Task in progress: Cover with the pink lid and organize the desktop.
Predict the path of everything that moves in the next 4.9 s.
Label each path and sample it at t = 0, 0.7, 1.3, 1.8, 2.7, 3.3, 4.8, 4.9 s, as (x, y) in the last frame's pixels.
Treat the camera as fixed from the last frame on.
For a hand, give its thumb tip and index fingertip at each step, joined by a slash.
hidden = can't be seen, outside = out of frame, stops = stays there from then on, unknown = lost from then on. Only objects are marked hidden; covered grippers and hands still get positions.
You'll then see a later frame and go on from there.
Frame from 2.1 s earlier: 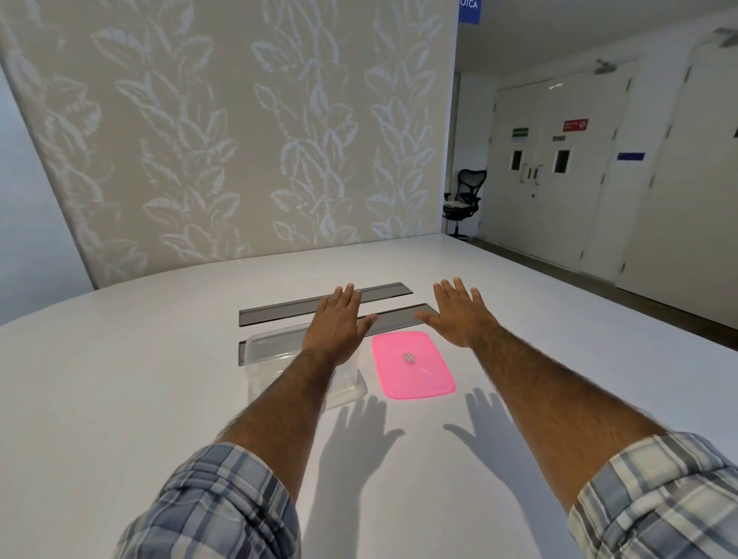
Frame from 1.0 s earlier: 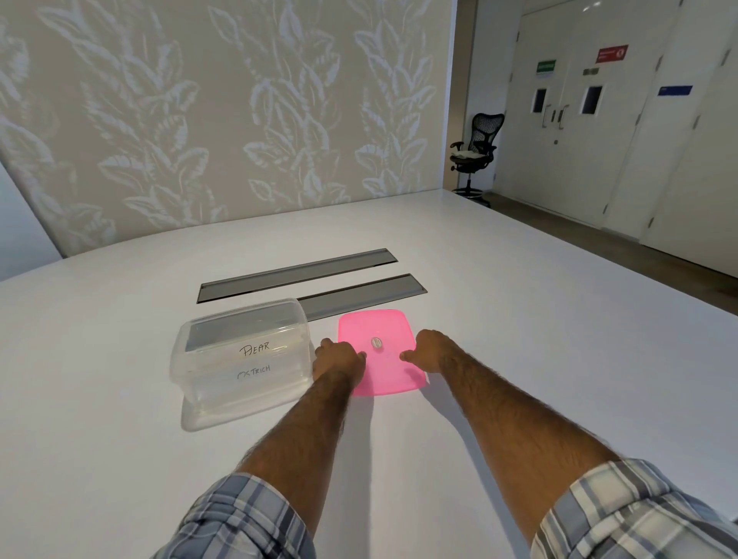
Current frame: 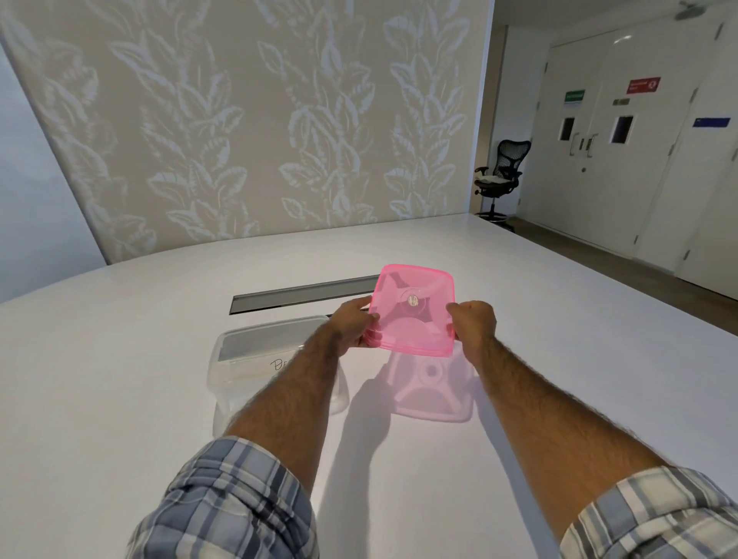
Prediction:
pink plastic lid: (413, 309) (306, 280) (250, 295) (273, 324) (279, 347) (282, 350) stops
left hand: (372, 323)/(379, 306) (239, 300)/(247, 318) (186, 332)/(194, 326) (204, 347)/(206, 346) (215, 360)/(212, 360) (230, 322)/(230, 329) (236, 316)/(233, 328) (237, 315)/(234, 326)
right hand: (448, 309)/(449, 317) (340, 276)/(346, 267) (282, 288)/(300, 282) (316, 317)/(330, 316) (321, 331)/(332, 336) (324, 317)/(339, 323) (327, 311)/(339, 317) (327, 312)/(340, 318)

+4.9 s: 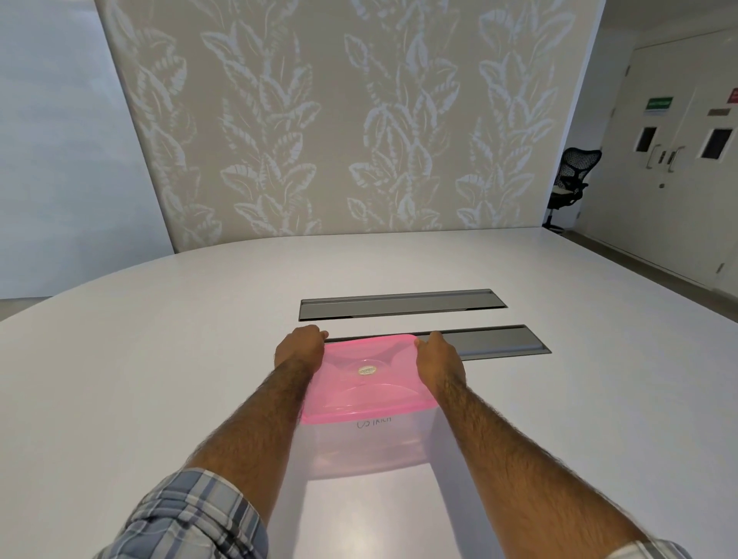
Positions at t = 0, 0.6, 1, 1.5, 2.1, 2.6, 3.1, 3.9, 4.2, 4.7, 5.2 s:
left hand: (320, 331)/(314, 341) (371, 352)/(336, 330) (376, 357)/(341, 334) stops
right hand: (420, 339)/(431, 346) (422, 339)/(425, 351) (424, 342)/(424, 352) (409, 323)/(418, 336) (402, 321)/(411, 330) (406, 326)/(411, 335) (404, 323)/(412, 332) (402, 327)/(405, 336) (403, 328)/(406, 336) (404, 326)/(406, 335) (396, 334)/(404, 333)

